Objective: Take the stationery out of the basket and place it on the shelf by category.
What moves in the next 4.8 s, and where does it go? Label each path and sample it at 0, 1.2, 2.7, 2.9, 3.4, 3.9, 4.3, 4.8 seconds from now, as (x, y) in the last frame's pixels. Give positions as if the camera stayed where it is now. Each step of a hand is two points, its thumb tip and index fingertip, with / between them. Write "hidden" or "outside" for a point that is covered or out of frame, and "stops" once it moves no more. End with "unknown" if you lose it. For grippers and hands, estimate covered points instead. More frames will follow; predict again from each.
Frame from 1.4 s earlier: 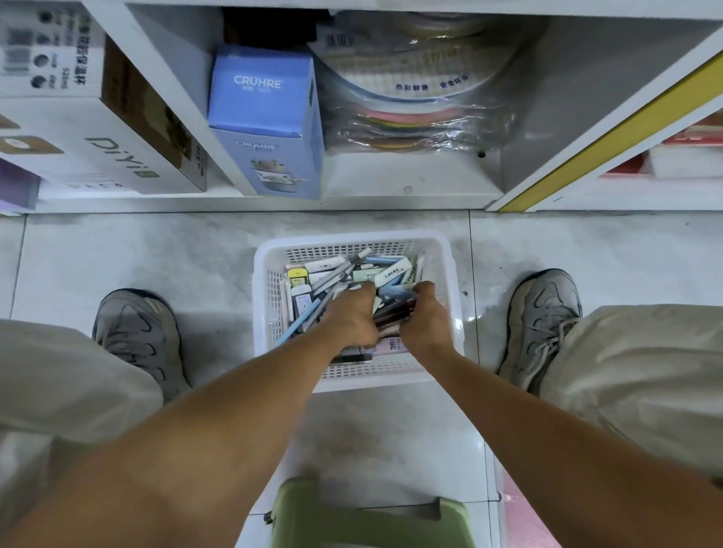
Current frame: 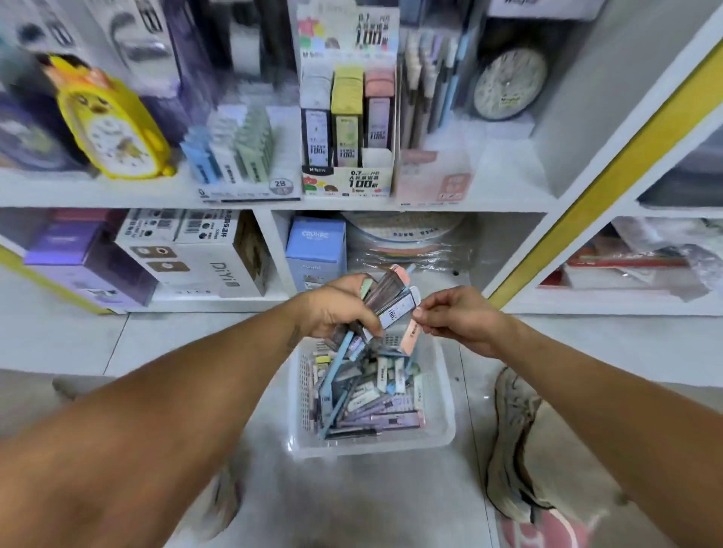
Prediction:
bunch of pens, lead cases and erasers: (375, 307) (171, 86) (147, 81) (155, 85) (135, 83) (156, 91) (246, 81) (355, 76)
pink eraser: (410, 337) (266, 130) hidden hidden hidden (261, 151) hidden hidden
light blue pen: (337, 362) (199, 187) (209, 159) (204, 152) (250, 140) (270, 71) (383, 74) (466, 72)
white pen: hidden (202, 212) (223, 186) (230, 185) (202, 162) (213, 180) (287, 181) (386, 177)
white-capped pencil lead case: (396, 308) (189, 49) (151, 34) (156, 37) (127, 35) (160, 46) (259, 42) (372, 49)
left hand: (379, 342)/(384, 307) (205, 110)/(193, 97) (183, 77)/(174, 69) (183, 77)/(172, 64) (165, 80)/(157, 66) (186, 91)/(182, 72) (278, 91)/(277, 75) (395, 82)/(385, 69)
right hand: (416, 319)/(418, 315) (276, 107)/(275, 110) (206, 121)/(215, 141) (197, 161)/(209, 157) (270, 175)/(222, 105) (274, 121)/outside (375, 43)/outside (485, 40)/(486, 45)

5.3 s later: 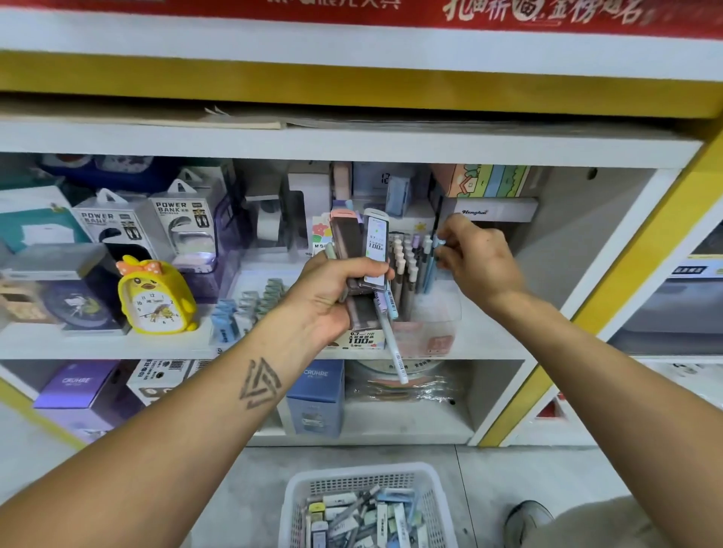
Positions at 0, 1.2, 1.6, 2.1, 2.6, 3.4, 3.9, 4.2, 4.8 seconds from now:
bunch of pens, lead cases and erasers: (361, 269) (309, 242) (334, 263) (348, 275) (351, 279) (329, 281) (256, 278) (259, 288) (299, 291)
white pen: (392, 343) (396, 322) (434, 262) (436, 263) (427, 272) hidden hidden hidden hidden
white-capped pencil lead case: (375, 246) (319, 218) (349, 242) (365, 256) (368, 257) (361, 269) (336, 271) (319, 300) hidden
light blue pen: hidden hidden hidden hidden hidden hidden (278, 276) (283, 291) (346, 288)
purple pen: hidden hidden hidden hidden hidden hidden (273, 291) (275, 302) (316, 303)
left hand: (389, 278)/(387, 260) (337, 241)/(336, 231) (360, 271)/(356, 249) (373, 287)/(373, 261) (376, 289)/(375, 263) (354, 268)/(358, 263) (276, 274)/(278, 267) (282, 288)/(279, 275) (326, 299)/(328, 279)
right hand: (444, 245)/(442, 237) (401, 339)/(368, 259) (441, 230)/(447, 216) (444, 235)/(445, 236) (434, 250)/(432, 258) (368, 250)/(371, 237) (349, 247)/(340, 240) (328, 277)/(324, 272) (351, 243)/(351, 234)

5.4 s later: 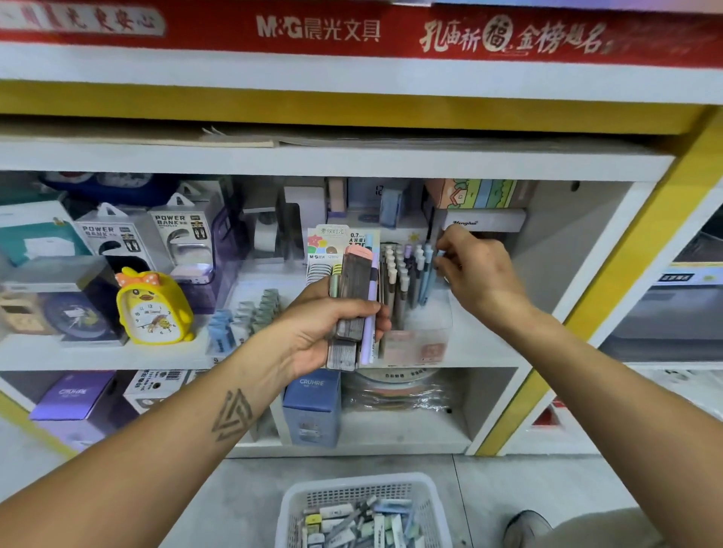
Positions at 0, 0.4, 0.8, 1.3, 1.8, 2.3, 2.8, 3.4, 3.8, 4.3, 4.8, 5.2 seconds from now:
purple pen: (369, 321) (368, 320) (371, 316) (415, 291) (417, 281) (415, 276) hidden hidden hidden hidden hidden hidden
white pen: hidden hidden hidden (364, 316) (364, 320) (365, 321) (366, 322) (383, 303) (425, 275) (421, 286) hidden hidden
left hand: (380, 316)/(380, 299) (378, 316)/(381, 298) (381, 316)/(380, 294) (376, 313)/(375, 291) (376, 317)/(370, 293) (376, 318)/(368, 295) (375, 323)/(372, 296) (373, 313)/(375, 289) (376, 314)/(371, 292) (378, 319)/(373, 296) (382, 329)/(384, 297) (384, 329)/(396, 296)
right hand: (441, 255)/(443, 248) (435, 262)/(431, 264) (385, 256)/(386, 251) (428, 242)/(419, 238) (423, 260)/(426, 257) (423, 255)/(415, 243) (414, 253)/(403, 244) (402, 252)/(399, 246) (438, 244)/(433, 238) (426, 265)/(426, 265) (411, 247)/(400, 239) (401, 253)/(391, 247)

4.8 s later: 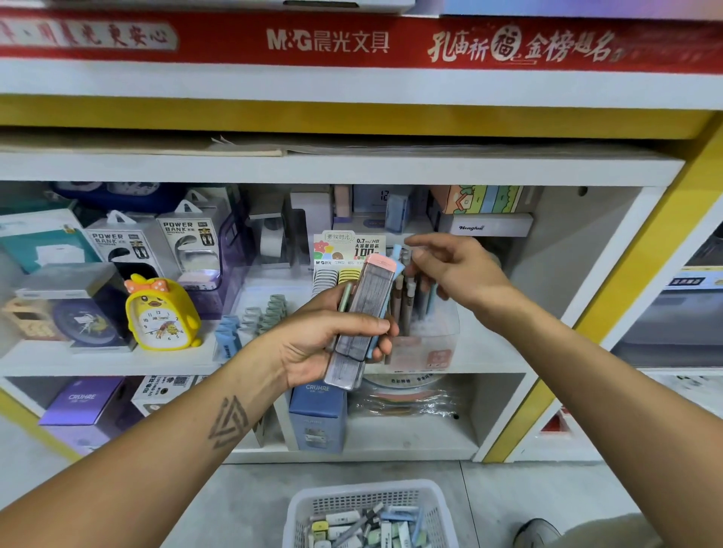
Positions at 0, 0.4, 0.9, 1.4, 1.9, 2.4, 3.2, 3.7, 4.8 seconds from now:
bunch of pens, lead cases and erasers: (363, 320) (364, 322) (357, 315) (364, 319) (367, 323) (350, 322) (316, 309) (317, 307) (278, 295)
light blue pen: (384, 296) (387, 305) (444, 282) (436, 295) hidden hidden hidden hidden hidden
pink-capped pencil lead case: (367, 305) (368, 309) (361, 300) (368, 305) (372, 310) (364, 308) (370, 281) (377, 297) hidden
blue eraser: hidden hidden hidden hidden hidden hidden (327, 272) (326, 270) (324, 296)
pink-capped pencil lead case: hidden hidden hidden hidden hidden hidden (321, 298) (320, 297) (277, 281)
green eraser: hidden hidden hidden hidden hidden hidden (291, 282) (298, 276) (256, 272)
left hand: (389, 336)/(392, 303) (391, 336)/(404, 302) (386, 327)/(387, 297) (393, 332)/(394, 302) (395, 341)/(403, 311) (372, 286)/(381, 293) (323, 277)/(324, 279) (322, 273)/(327, 275) (310, 281)/(290, 264)
right hand: (417, 253)/(406, 245) (407, 259)/(398, 253) (464, 240)/(458, 236) (444, 271)/(436, 274) (397, 262)/(385, 262) (381, 276)/(371, 270) (391, 256)/(393, 250) (375, 271)/(377, 264) (337, 309)/(332, 296)

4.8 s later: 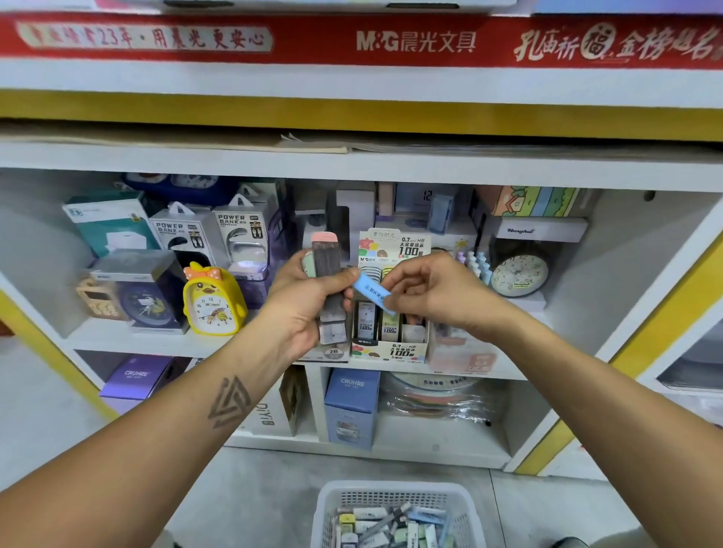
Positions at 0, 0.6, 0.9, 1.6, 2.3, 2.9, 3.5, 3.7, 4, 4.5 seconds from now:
bunch of pens, lead cases and erasers: (329, 288) (227, 302) (222, 309) (222, 312) (267, 319) (332, 329) (359, 325) (360, 323) (355, 320) (347, 323)
blue eraser: (373, 292) (316, 293) (300, 287) (276, 307) hidden hidden hidden hidden hidden hidden
pink-capped pencil lead case: (328, 275) (224, 291) (220, 299) (221, 299) (287, 299) (419, 293) (416, 298) (415, 300) hidden hidden
pink-capped pencil lead case: hidden hidden hidden hidden hidden (338, 329) (367, 325) (368, 322) (370, 319) (418, 293)
green eraser: (308, 266) hidden hidden (208, 320) (253, 305) (318, 319) (348, 312) (348, 309) (348, 306) (338, 308)
left hand: (360, 276)/(340, 260) (243, 275)/(241, 272) (233, 282)/(236, 281) (225, 289)/(237, 288) (298, 290)/(307, 292) (343, 308)/(360, 308) (375, 306)/(386, 303) (379, 305)/(386, 299) (375, 294)/(387, 298) (365, 299)/(369, 296)
right hand: (385, 305)/(381, 293) (328, 274)/(319, 267) (312, 268)/(304, 262) (281, 294)/(281, 294) (298, 263)/(293, 264) (425, 262)/(433, 262) (412, 278)/(416, 276) (410, 272)/(401, 264) (394, 295)/(383, 280) (428, 275)/(421, 258)

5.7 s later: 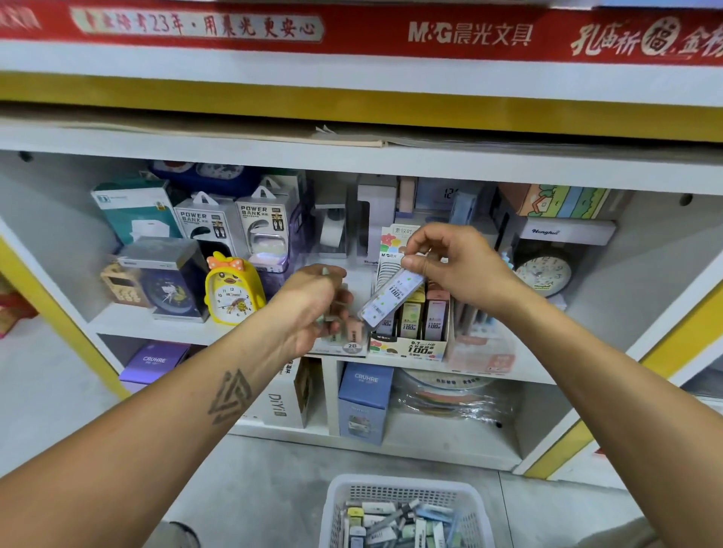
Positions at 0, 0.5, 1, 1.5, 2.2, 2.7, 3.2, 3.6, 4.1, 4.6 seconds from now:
white-capped pencil lead case: (392, 296) (390, 309) (387, 312) (382, 319) (382, 319) (382, 319) (382, 319) (382, 319) (382, 319) hidden
green eraser: (324, 296) (324, 291) (332, 291) (333, 256) (343, 281) (340, 283) hidden hidden hidden hidden
left hand: (337, 280)/(346, 276) (329, 274)/(348, 282) (339, 271)/(342, 270) (312, 267)/(308, 262) (336, 323)/(337, 300) (335, 324)/(340, 300) (335, 323)/(342, 298) (329, 315)/(334, 309) (375, 516)/(378, 500) outside
right hand: (402, 265)/(408, 260) (384, 283)/(389, 275) (374, 289)/(382, 286) (350, 262)/(348, 252) (353, 269)/(351, 268) (366, 276)/(346, 275) (353, 283)/(341, 277) (366, 265)/(342, 261) (427, 515)/(407, 507) outside

